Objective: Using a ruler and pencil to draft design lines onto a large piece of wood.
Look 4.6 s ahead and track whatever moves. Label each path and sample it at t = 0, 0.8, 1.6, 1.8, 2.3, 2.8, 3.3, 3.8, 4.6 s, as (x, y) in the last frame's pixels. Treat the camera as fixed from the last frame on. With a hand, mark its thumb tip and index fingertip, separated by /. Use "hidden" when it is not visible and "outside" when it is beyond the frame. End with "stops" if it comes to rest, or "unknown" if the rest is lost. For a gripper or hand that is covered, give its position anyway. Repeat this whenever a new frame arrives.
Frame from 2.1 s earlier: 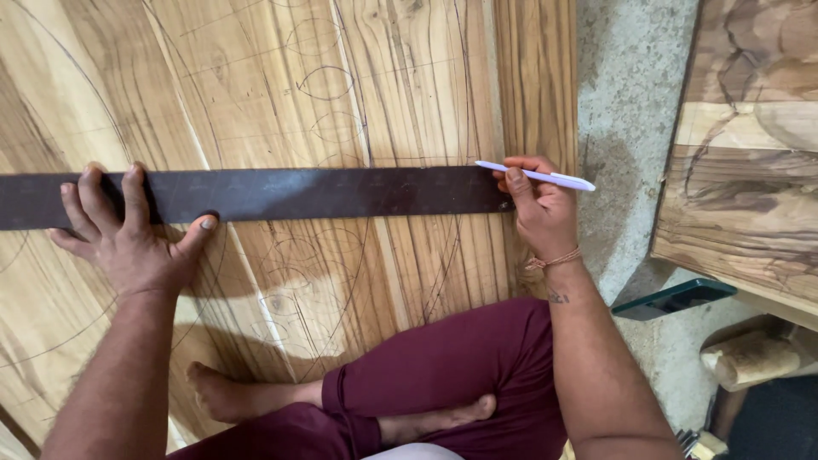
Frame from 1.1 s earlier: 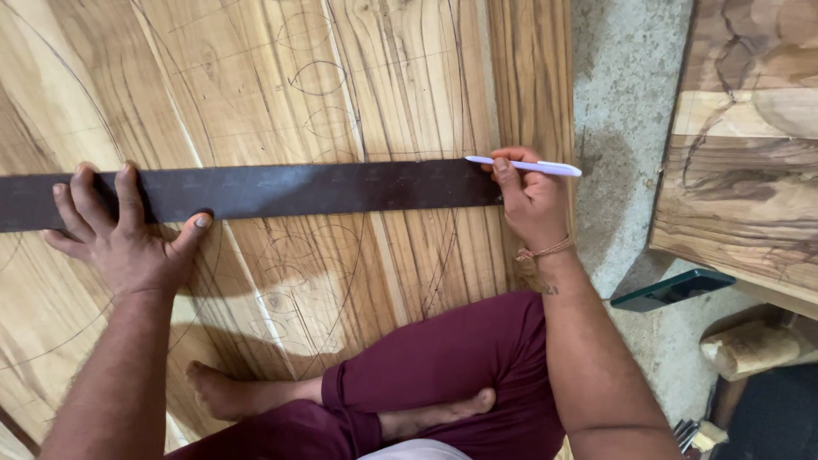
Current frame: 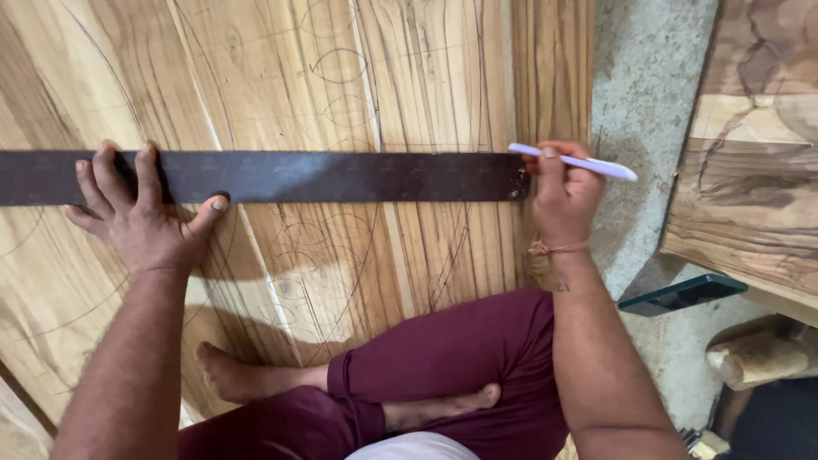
long dark brown ruler: (189, 176) (139, 273) outside outside (133, 369) (111, 193) (115, 186) (120, 188) (104, 217)
lavender pen: (573, 161) (502, 193) (403, 334) (435, 368) (498, 241) (481, 198) (503, 180) (498, 187) (478, 252)
left hand: (232, 202)/(158, 151) (209, 200)/(134, 162) (368, 385)/(328, 352) (400, 388)/(362, 366) (227, 264)/(167, 236) (8, 98)/outside outside (7, 112)/outside outside
right hand: (539, 148)/(531, 149) (470, 214)/(489, 175) (404, 341)/(407, 319) (428, 376)/(442, 355) (481, 278)/(484, 239) (459, 239)/(468, 191) (478, 218)/(490, 172) (479, 229)/(487, 180) (453, 286)/(466, 240)

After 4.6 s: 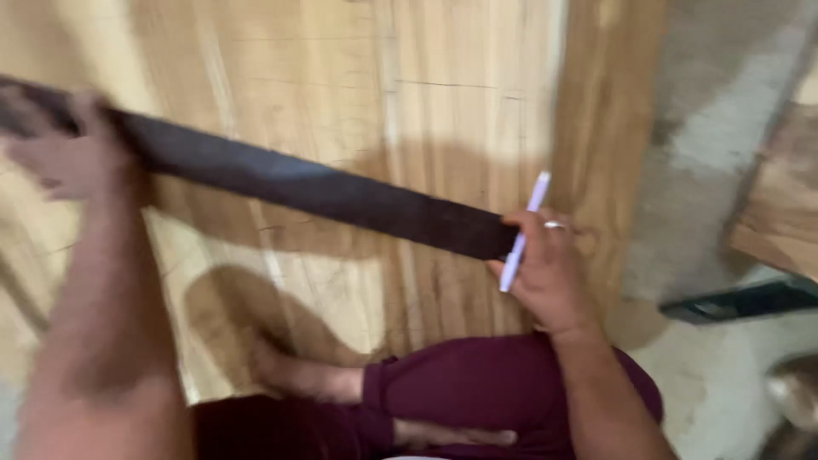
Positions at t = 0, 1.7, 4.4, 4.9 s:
long dark brown ruler: (198, 156) (233, 156) (214, 149) (229, 152)
lavender pen: (524, 231) (547, 238) (576, 227) (529, 234)
left hand: (98, 98)/(27, 113) (134, 94)/(101, 110) (125, 85)/(111, 103) (127, 89)/(109, 107)
right hand: (495, 264)/(514, 217) (515, 258)/(535, 221) (562, 211)/(554, 196) (495, 265)/(520, 217)

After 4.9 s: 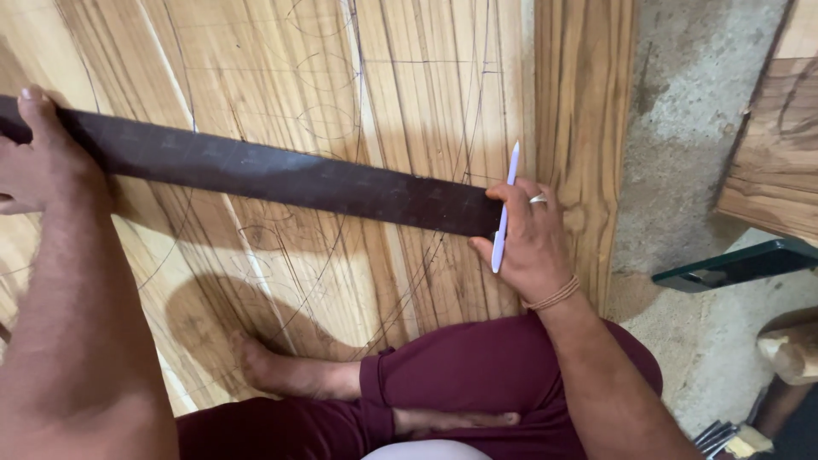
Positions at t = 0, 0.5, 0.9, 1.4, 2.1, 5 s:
long dark brown ruler: (164, 153) (168, 156) (199, 156) (181, 149) (182, 150) (154, 134)
lavender pen: (506, 207) (508, 208) (523, 193) (520, 177) (516, 181) (552, 182)
left hand: (30, 93)/(17, 116) (37, 100)/(1, 114) (110, 109)/(18, 116) (96, 103)/(11, 113) (102, 105)/(18, 115) (19, 68)/outside
right hand: (474, 244)/(494, 191) (473, 243)/(494, 193) (491, 230)/(511, 178) (485, 221)/(513, 171) (486, 225)/(512, 175) (528, 168)/(520, 176)

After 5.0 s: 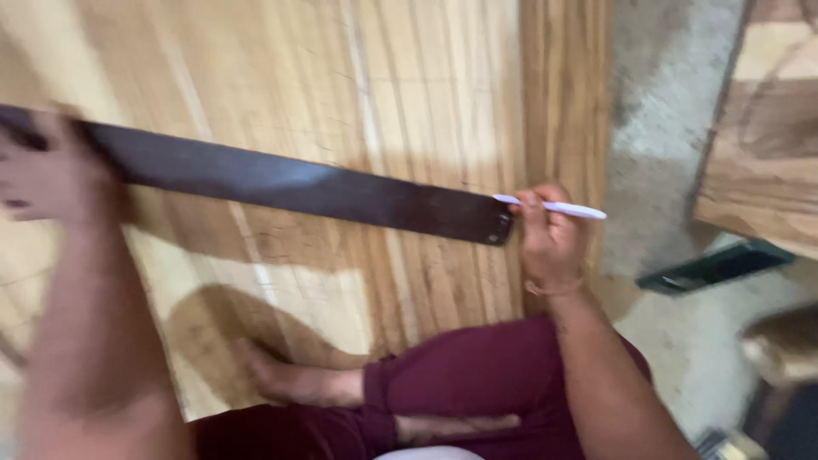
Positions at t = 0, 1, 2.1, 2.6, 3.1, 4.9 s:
long dark brown ruler: (179, 164) (170, 132) (202, 157) (178, 206) (184, 202) (205, 184)
lavender pen: (551, 206) (525, 129) (515, 186) (484, 301) (504, 283) (528, 218)
left hand: (66, 108)/outside (35, 79)/outside (98, 101)/(3, 105) (93, 142)/outside unknown
right hand: (528, 193)/(521, 201) (491, 177)/(510, 129) (496, 235)/(502, 182) (479, 325)/(477, 294) (495, 308)/(497, 283) (515, 251)/(525, 227)

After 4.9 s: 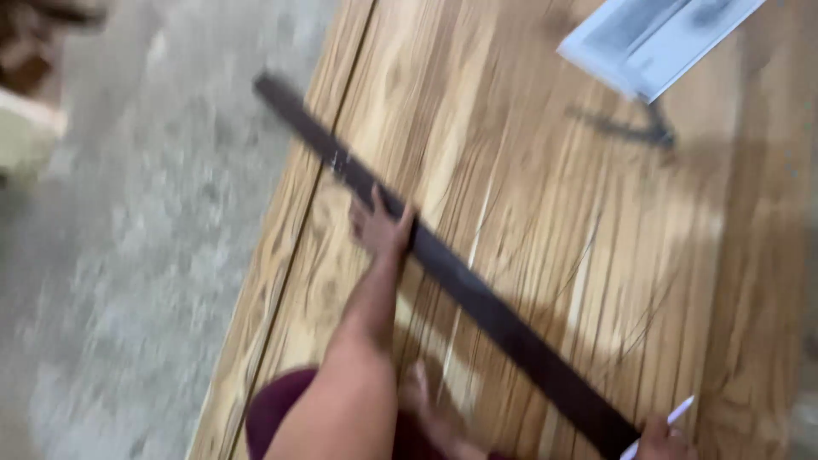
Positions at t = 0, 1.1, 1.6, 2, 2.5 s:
long dark brown ruler: (437, 258) (440, 260) (440, 263) (440, 261) (445, 274)
lavender pen: (658, 428) (680, 446) (672, 444) (670, 446) outside
left hand: (415, 210)/(374, 190) (418, 212)/(382, 191) (418, 211)/(382, 190) (418, 210)/(381, 188) (423, 219)/(389, 195)
right hand: (634, 458)/(652, 436) outside/(676, 444) outside/(668, 440) outside/(663, 441) outside

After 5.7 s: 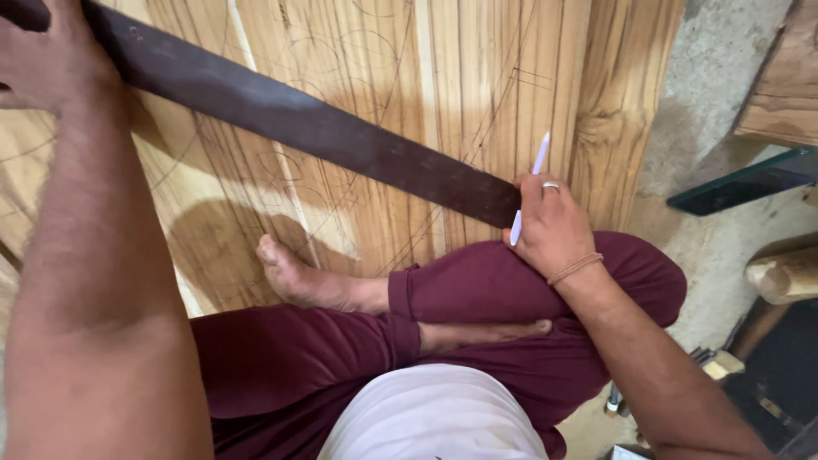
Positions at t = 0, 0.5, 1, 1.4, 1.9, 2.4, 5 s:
long dark brown ruler: (192, 79) (197, 90) (220, 76) (228, 72) (217, 72) (212, 78) (237, 66)
lavender pen: (529, 188) (527, 193) (558, 168) (570, 163) (560, 168) (552, 172) (563, 207)
right hand: (506, 231)/(521, 184) (512, 229)/(520, 188) (534, 205)/(551, 174) (544, 208)/(560, 164) (537, 215)/(550, 168) (530, 214)/(540, 168) (548, 200)/(549, 191)

